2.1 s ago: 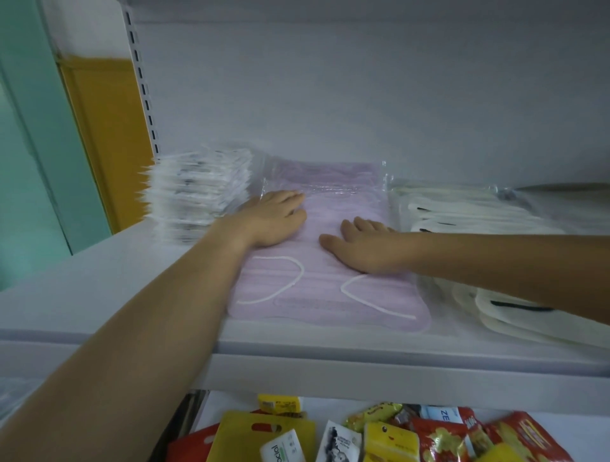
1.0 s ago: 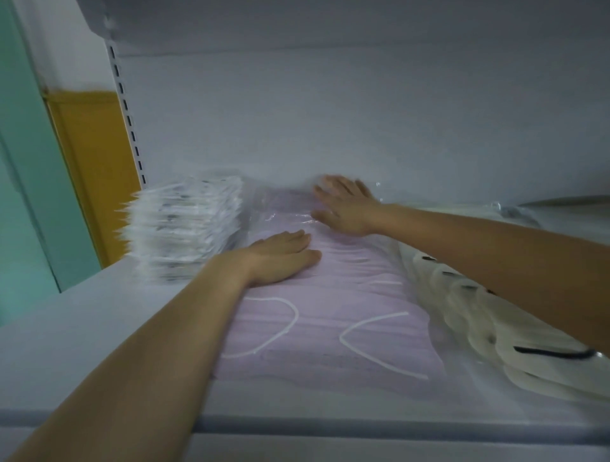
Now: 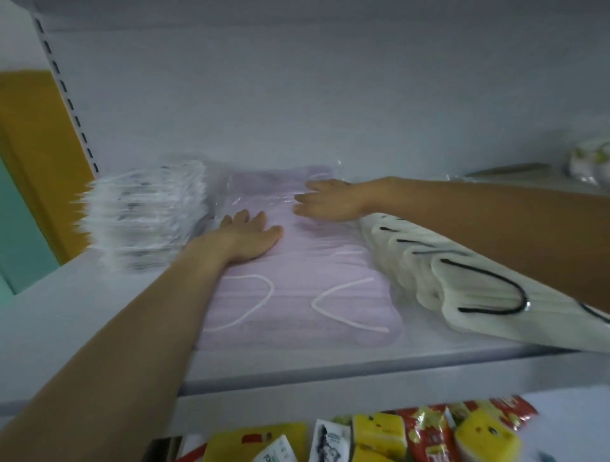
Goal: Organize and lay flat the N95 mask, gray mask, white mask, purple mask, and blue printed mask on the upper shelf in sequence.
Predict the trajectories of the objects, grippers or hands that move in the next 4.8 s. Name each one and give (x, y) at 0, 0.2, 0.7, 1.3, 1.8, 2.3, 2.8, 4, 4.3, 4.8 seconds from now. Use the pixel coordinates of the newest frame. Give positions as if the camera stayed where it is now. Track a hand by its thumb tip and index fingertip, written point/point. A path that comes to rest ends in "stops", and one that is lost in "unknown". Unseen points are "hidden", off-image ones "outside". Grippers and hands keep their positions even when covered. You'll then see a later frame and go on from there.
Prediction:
stack of blue printed masks: (147, 215) (147, 215) (147, 215) (147, 215) (147, 215) (147, 215) (137, 223) (139, 197) (130, 188) (126, 196)
left hand: (280, 230)/(260, 212) (278, 223)/(260, 223) (292, 221)/(294, 196) (330, 269)/(322, 243) (260, 200)/(259, 173) (118, 164)/(134, 156) (126, 184)/(132, 177) (140, 219)/(89, 150) (124, 190)/(97, 140) (134, 202)/(88, 163)
right hand: (295, 210)/(299, 200) (320, 270)/(298, 227) (323, 286)/(289, 241) (501, 305)/(427, 258) (383, 231)/(334, 193) (158, 151)/(194, 138) (151, 191)/(175, 185) (132, 194)/(180, 189) (119, 190)/(180, 142) (114, 209)/(206, 155)

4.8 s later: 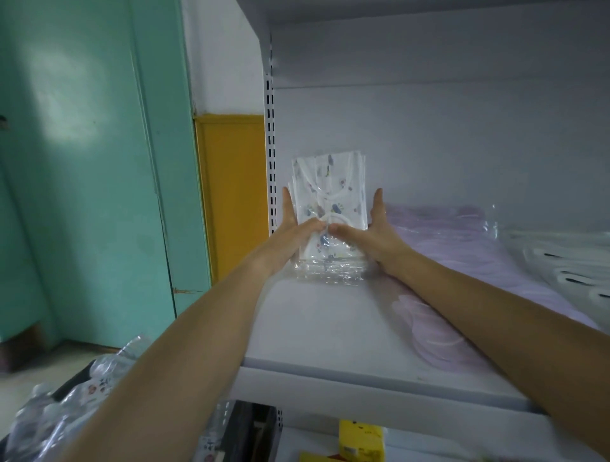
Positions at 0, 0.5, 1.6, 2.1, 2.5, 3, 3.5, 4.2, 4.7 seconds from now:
stack of blue printed masks: (330, 215) (334, 224) (311, 168) (314, 220) (304, 229) (322, 234) (324, 236) (319, 239) (321, 239)
left hand: (336, 221)/(293, 186) (333, 216)/(306, 198) (313, 168)/(271, 129) (312, 227)/(276, 203) (302, 240)/(270, 168) (329, 249)/(279, 196) (335, 254)/(299, 198) (327, 256)/(274, 201) (322, 250)/(276, 205)
right hand: (322, 225)/(377, 188) (327, 224)/(327, 220) (314, 170)/(345, 142) (313, 224)/(324, 184) (303, 234)/(293, 182) (303, 179)/(312, 180) (339, 158)/(333, 175) (366, 181)/(371, 194) (347, 182)/(340, 204)

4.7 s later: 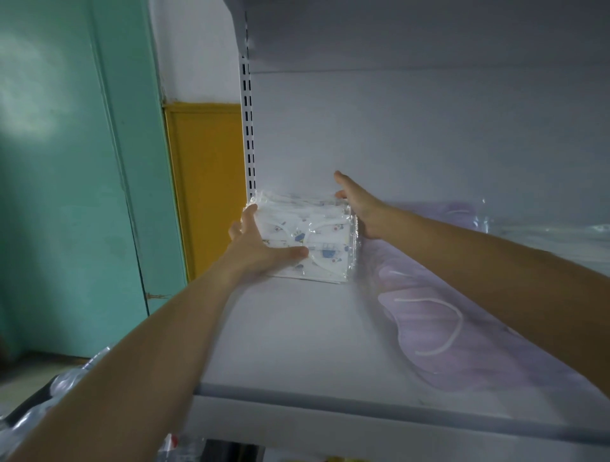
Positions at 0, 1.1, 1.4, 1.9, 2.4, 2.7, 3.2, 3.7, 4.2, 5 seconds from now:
stack of blue printed masks: (305, 238) (304, 249) (306, 252) (308, 257) (305, 259) (306, 258) (306, 259) (303, 261) stops
left hand: (307, 250)/(255, 201) (313, 279)/(263, 222) (310, 246)/(262, 222) (293, 243)/(262, 221) (269, 207)/(241, 190) (278, 214)/(259, 193) (286, 210)/(264, 193) (287, 215)/(262, 194) (293, 215)/(269, 194) (292, 206)/(272, 198)
right hand: (333, 175)/(326, 199) (288, 220)/(304, 193) (287, 208)/(308, 182) (282, 208)/(305, 182) (291, 218)/(304, 190) (309, 215)/(319, 192) (312, 219)/(320, 196) (316, 215)/(326, 192) (316, 222)/(327, 195) (318, 217)/(328, 199)

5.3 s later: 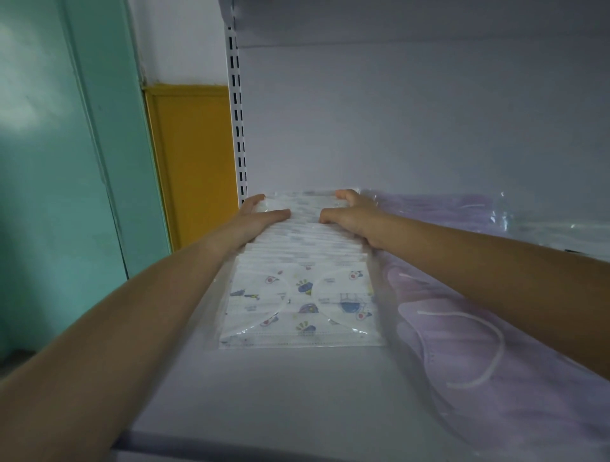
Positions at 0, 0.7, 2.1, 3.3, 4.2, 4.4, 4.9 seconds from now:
stack of blue printed masks: (303, 268) (301, 270) (297, 288) (298, 291) (291, 298) stops
left hand: (289, 207)/(266, 193) (291, 208)/(268, 193) (277, 205)/(262, 190) (287, 211)/(253, 199) (287, 331)/(301, 262) (302, 320)/(282, 258) (292, 400)/(288, 300)
right hand: (318, 213)/(333, 192) (316, 218)/(339, 197) (283, 223)/(313, 202) (297, 228)/(311, 209) (299, 239)/(300, 232) (288, 251)/(296, 246) (297, 281)/(302, 278)

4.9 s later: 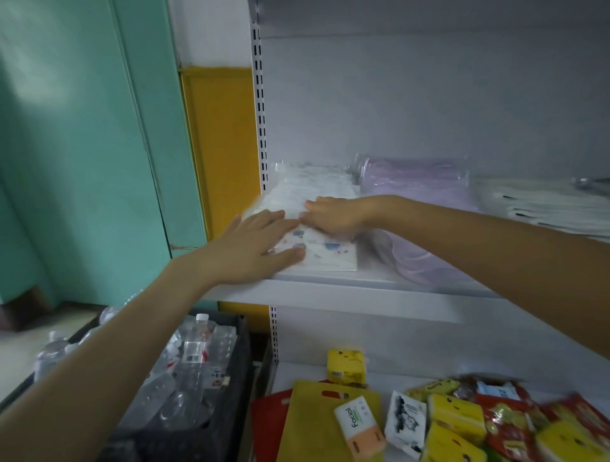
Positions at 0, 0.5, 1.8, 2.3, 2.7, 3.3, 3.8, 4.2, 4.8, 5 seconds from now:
left hand: (308, 249)/(302, 217) (337, 245)/(343, 220) (331, 233)/(335, 204) (319, 236)/(315, 223) (312, 250)/(315, 244) (305, 255)/(304, 247) (304, 248)/(298, 248) (326, 252)/(303, 233) (396, 282)/(366, 288) (454, 289)/(428, 286)
right hand: (307, 212)/(310, 215) (356, 216)/(354, 209) (299, 184)/(310, 178) (295, 189)/(300, 197) (312, 221)/(323, 229) (302, 219)/(302, 200) (306, 218)/(303, 200) (336, 204)/(340, 176) (465, 283)/(459, 261) (497, 259)/(486, 234)

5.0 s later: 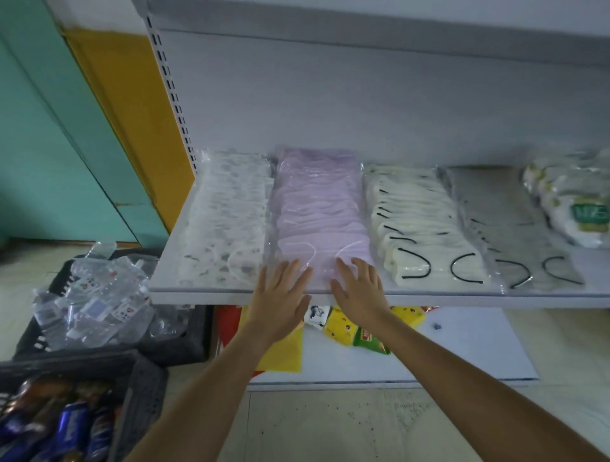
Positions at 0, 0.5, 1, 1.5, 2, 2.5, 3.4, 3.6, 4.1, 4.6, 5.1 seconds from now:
left hand: (303, 302)/(300, 287) (326, 274)/(318, 258) (327, 271)/(320, 242) (330, 271)/(322, 236) (328, 273)/(320, 255) (341, 268)/(327, 247) (420, 260)/(411, 231) (426, 267)/(406, 249) (495, 265)/(492, 238) (517, 221)/(506, 198) (502, 206)/(482, 186)
right hand: (332, 278)/(337, 254) (344, 248)/(344, 223) (327, 180)/(324, 159) (314, 176)/(313, 157) (333, 212)/(332, 194) (338, 250)/(341, 227) (437, 257)/(452, 230) (434, 261)/(446, 239) (538, 262)/(551, 244) (536, 261)/(543, 241) (550, 268)/(535, 244)

